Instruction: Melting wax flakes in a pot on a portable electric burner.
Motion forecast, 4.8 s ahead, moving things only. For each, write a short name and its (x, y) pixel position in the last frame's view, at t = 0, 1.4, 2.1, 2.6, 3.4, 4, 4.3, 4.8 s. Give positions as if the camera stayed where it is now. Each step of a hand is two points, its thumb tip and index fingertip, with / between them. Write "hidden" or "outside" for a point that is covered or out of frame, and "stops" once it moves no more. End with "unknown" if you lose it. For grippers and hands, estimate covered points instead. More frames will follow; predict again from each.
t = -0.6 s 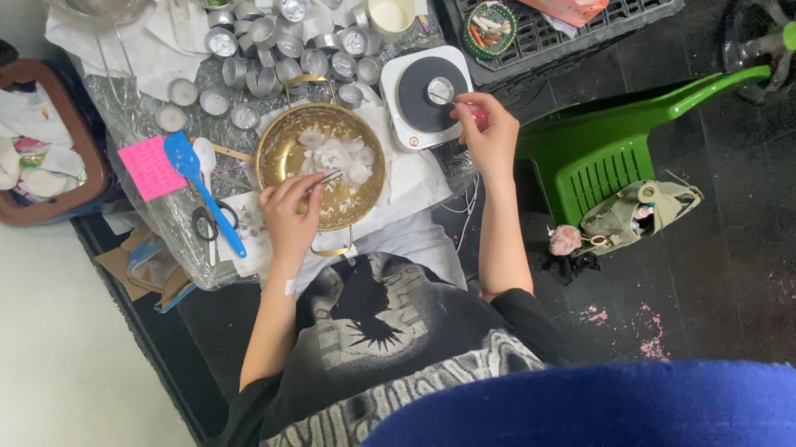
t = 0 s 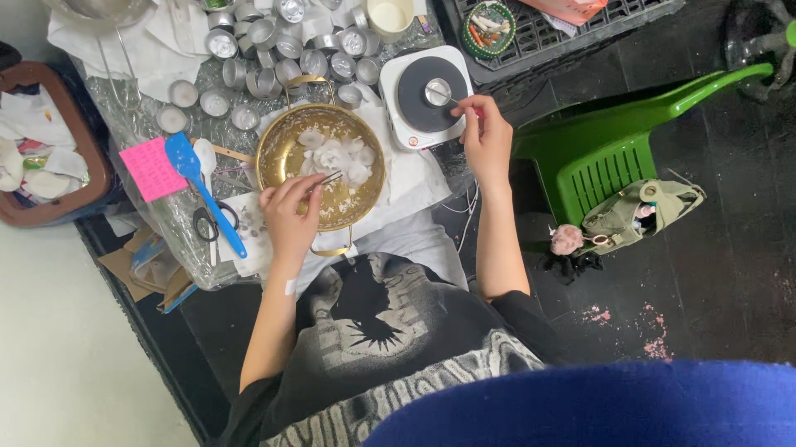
thin metal rod with pink handle: (458, 103) (474, 107) (460, 107) (460, 107) (459, 112) (462, 113) (428, 138) (408, 148)
right hand: (469, 106)/(462, 104) (486, 121)/(488, 114) (468, 114)/(470, 104) (469, 106)/(474, 103) (468, 119)/(472, 110) (478, 120)/(485, 119) (449, 143)/(454, 140) (423, 153)/(429, 150)

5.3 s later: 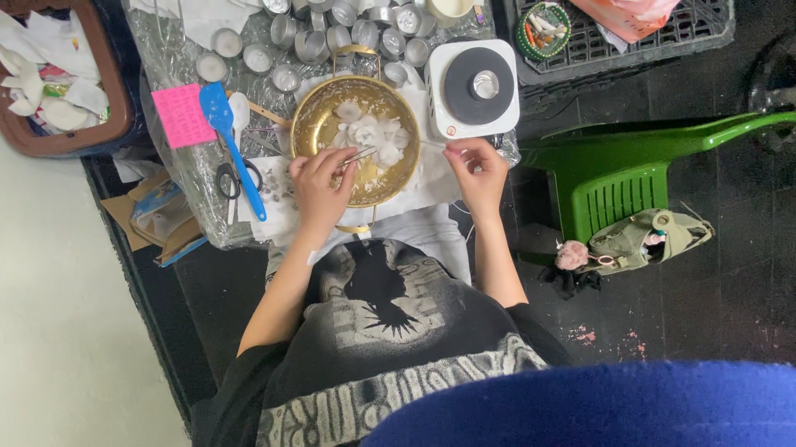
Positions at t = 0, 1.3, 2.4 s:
metal tweezers: (359, 154) (343, 149) (350, 153)
thin metal rod with pink handle: (439, 145) (443, 148) (461, 141)
left hand: (356, 164)/(355, 153) (340, 159)/(336, 149) (345, 163)/(341, 152)
right hand: (451, 150)/(458, 147) (461, 157)/(468, 154) (483, 153)/(478, 156)

